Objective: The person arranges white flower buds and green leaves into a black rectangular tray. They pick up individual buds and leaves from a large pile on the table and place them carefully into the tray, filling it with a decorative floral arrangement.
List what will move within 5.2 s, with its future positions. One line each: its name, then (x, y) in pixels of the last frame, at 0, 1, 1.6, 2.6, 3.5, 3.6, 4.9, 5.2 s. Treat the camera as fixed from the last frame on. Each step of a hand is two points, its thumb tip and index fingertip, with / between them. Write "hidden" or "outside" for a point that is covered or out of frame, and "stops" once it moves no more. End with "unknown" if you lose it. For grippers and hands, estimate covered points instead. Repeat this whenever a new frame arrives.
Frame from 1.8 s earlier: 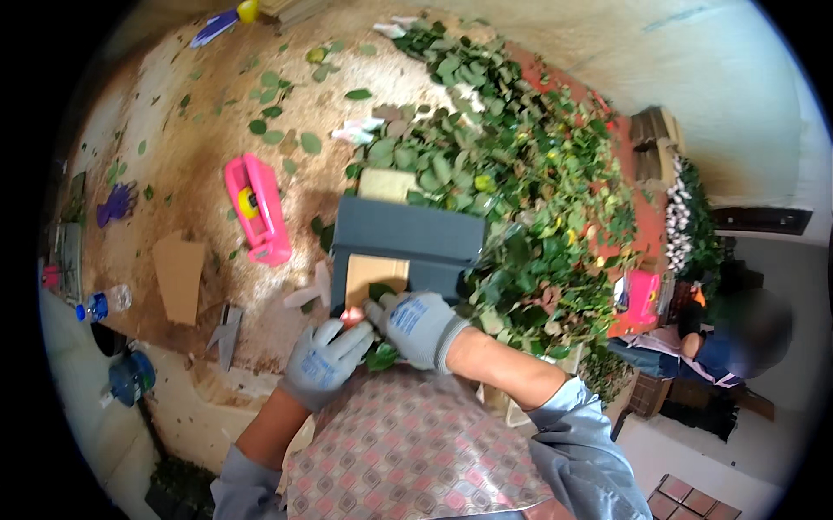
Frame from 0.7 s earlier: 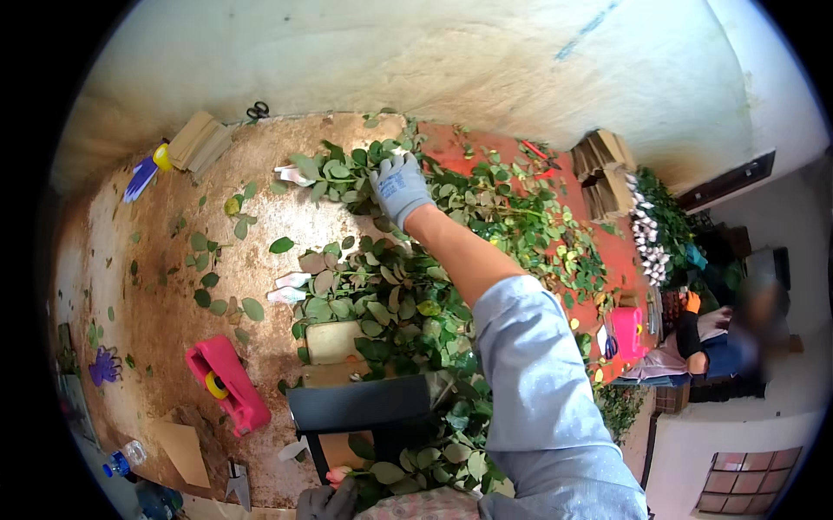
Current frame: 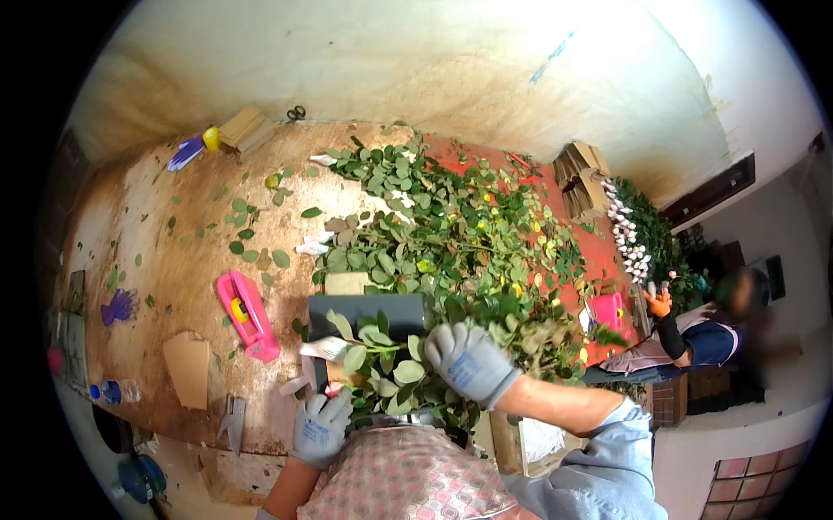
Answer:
pink rose with leafy stem: (388, 354) (349, 375) (336, 376) stops
pink rose with leafy stem: (371, 164) (371, 164) hidden (367, 168) (379, 164) (372, 308) (335, 359) (336, 357)
white mesh bud sleeve: (323, 348) (328, 375) (271, 363) (271, 382) stops
white mesh bud sleeve: (323, 160) (323, 160) hidden (322, 158) (288, 166) (300, 318) (327, 358) (328, 357)
left hand: (345, 422)/(348, 410) (348, 418)/(344, 395) (276, 384)/(272, 365) (341, 434)/(344, 411) (336, 423)/(342, 402) (338, 419)/(342, 398) (319, 384)/(320, 359) (308, 368)/(310, 355)
right hand: (446, 354)/(442, 339) (364, 375)/(353, 363) (366, 379)/(351, 362) (398, 166)/(398, 162) (467, 163)/(460, 138) (463, 280)/(455, 262) (358, 358)/(346, 347) (357, 357)/(350, 346)

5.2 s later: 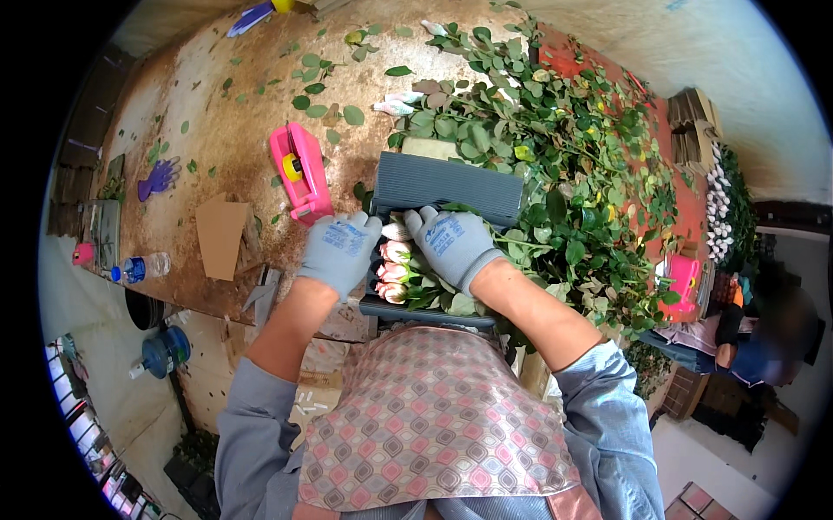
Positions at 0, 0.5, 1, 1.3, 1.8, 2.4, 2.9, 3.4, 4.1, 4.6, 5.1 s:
pink rose with leafy stem: (475, 49) (475, 49) (475, 49) (475, 49) (474, 47) (523, 46) (467, 225) (467, 236) (411, 219) (403, 216) (396, 213)
white mesh bud sleeve: (391, 231) (340, 240) (291, 250) stops
white mesh bud sleeve: (433, 29) (433, 29) (433, 29) (433, 29) (433, 30) (447, 40) (402, 209) (407, 216) (401, 216) (341, 248) (337, 233)
left hand: (364, 240)/(371, 225) (381, 287)/(390, 253) (403, 285)/(408, 262) (401, 287)/(409, 261) (398, 302)/(410, 274) (403, 281)/(415, 252) (407, 278)/(415, 253) (401, 279)/(411, 254) (369, 229)/(379, 217) (345, 258)/(340, 231) (407, 242)/(395, 230)
right hand: (427, 237)/(422, 223) (423, 237)/(418, 224) (419, 240)/(418, 228) (434, 227)/(427, 204) (499, 59)/(502, 48) (572, 52)/(566, 43) (532, 250)/(530, 238) (519, 256)/(524, 238) (436, 229)/(438, 222) (438, 241)/(430, 209) (404, 228)/(415, 219)

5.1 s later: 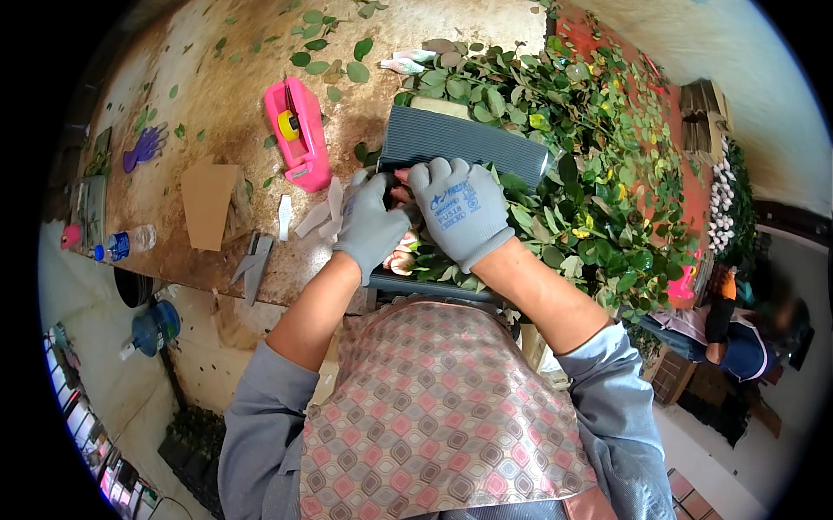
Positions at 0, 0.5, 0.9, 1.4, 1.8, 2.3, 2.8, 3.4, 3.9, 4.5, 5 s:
white mesh bud sleeve: (335, 198) (335, 198) (335, 198) (335, 198) (335, 198) (335, 198) (335, 198) (335, 198) (335, 198) (335, 198) (357, 194)
left hand: (412, 207)/(400, 195) (407, 208)/(403, 200) (404, 219)/(399, 189) (422, 235)/(432, 192) (421, 234)/(434, 193) (435, 246)/(441, 200) (436, 255)/(443, 213) (449, 255)/(445, 218) (332, 226)/(300, 198) (308, 238)/(303, 224) (375, 225)/(375, 189)
right hand: (412, 192)/(424, 182) (412, 201)/(423, 189) (445, 216)/(445, 173) (504, 234)/(522, 207) (496, 232)/(511, 207) (464, 257)/(485, 214) (461, 249)/(477, 210) (464, 247)/(474, 215) unknown

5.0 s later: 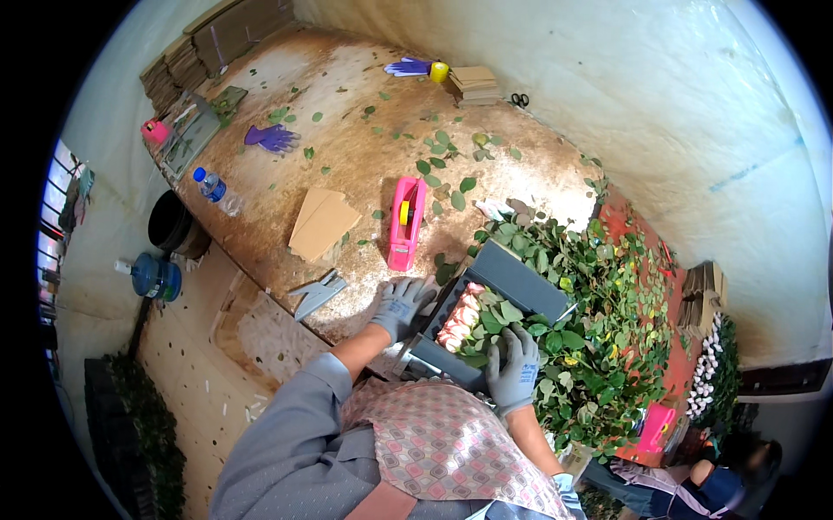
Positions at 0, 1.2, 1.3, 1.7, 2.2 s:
brown cardboard piece: (325, 225) (330, 222) (333, 220) (363, 228) (479, 332)
left hand: (422, 317)/(435, 291) (332, 258)/(316, 215) (333, 252)/(316, 211) (360, 267)/(341, 210) (403, 329)/(417, 288)
right hand: (495, 350)/(508, 330) (503, 350)/(521, 328) (506, 354)/(529, 333) (453, 375)/(482, 342) (483, 335)/(486, 332)

